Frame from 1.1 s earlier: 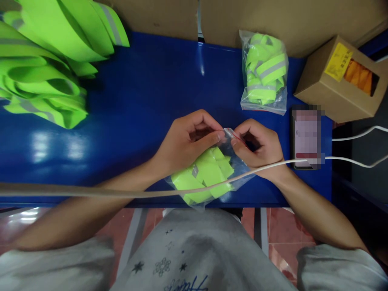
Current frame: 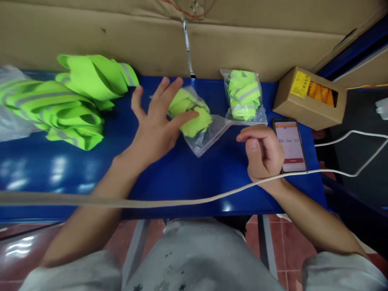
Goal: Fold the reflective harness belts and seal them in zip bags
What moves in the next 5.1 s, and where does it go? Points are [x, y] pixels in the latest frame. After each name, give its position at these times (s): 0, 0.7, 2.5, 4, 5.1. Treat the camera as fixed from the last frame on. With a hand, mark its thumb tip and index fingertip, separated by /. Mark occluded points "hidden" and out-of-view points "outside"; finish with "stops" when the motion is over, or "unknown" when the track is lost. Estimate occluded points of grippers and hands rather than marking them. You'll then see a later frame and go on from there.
zip bag with folded neon harness: [194, 119] [177, 114] [203, 100] stops
neon reflective harness belt with black buckle: [61, 113] [61, 113] [43, 106] hidden [142, 182]
left hand: [177, 126]/[197, 115] [179, 106]/[187, 107] [32, 103]/outside unknown
right hand: [248, 141]/[237, 140] [221, 153]/[218, 157] [209, 167]/[211, 169] [209, 168]/[210, 169] [220, 154]/[218, 143]

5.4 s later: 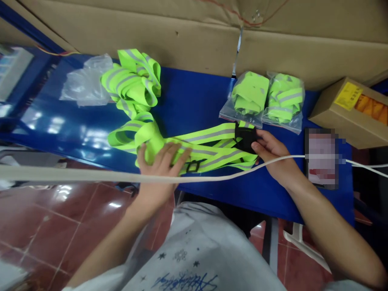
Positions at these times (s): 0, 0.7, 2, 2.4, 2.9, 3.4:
neon reflective harness belt with black buckle: [185, 150] [201, 143] [218, 149] [209, 137] [210, 146] [191, 143]
left hand: [182, 166]/[190, 150] [171, 134]/[147, 103] [149, 180]/[152, 171] [119, 143]/[113, 124] [158, 159]/[147, 129] [152, 152]/[150, 135]
right hand: [250, 143]/[247, 133] [260, 142]/[261, 134] [284, 127]/[288, 116] [286, 124]/[295, 113] unknown

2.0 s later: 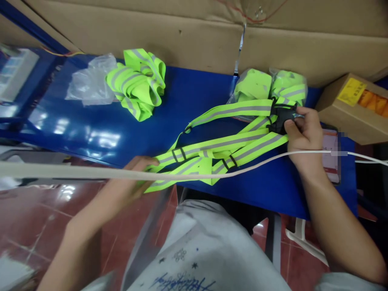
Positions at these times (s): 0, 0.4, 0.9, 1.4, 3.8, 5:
neon reflective harness belt with black buckle: [221, 145] [212, 134] [213, 143] [194, 139] [195, 145] [194, 120]
left hand: [153, 177]/[156, 168] [123, 141]/[117, 122] [162, 156]/[151, 126] [156, 149]/[154, 132] [150, 150]/[148, 136] [213, 141]/[226, 120]

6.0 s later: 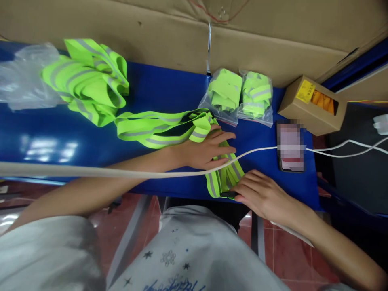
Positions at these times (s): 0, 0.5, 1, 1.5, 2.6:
neon reflective harness belt with black buckle: [191, 136] [194, 144] [193, 135] [190, 129] [194, 129]
left hand: [226, 160]/[234, 154] [204, 152]/[219, 139] [186, 112]/[185, 100] [223, 193]/[225, 174] [216, 175]/[214, 170]
right hand: [234, 197]/[235, 196] [225, 206]/[239, 212] [229, 204]/[236, 201] [221, 183]/[224, 169] [225, 177]/[217, 163]

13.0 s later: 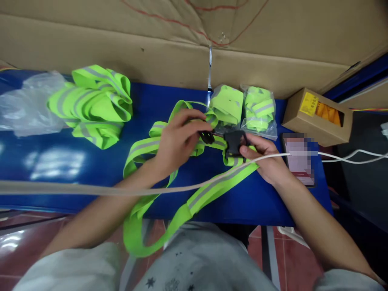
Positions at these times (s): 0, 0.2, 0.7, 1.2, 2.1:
neon reflective harness belt with black buckle: [182, 162] [183, 166] [185, 160] [187, 163] [191, 167]
left hand: [203, 130]/[211, 129] [200, 137]/[220, 135] [199, 143]/[214, 135] unknown
right hand: [236, 149]/[233, 141] [226, 165]/[222, 158] [225, 167]/[219, 161] [223, 168]/[219, 160] [240, 150]/[223, 146]

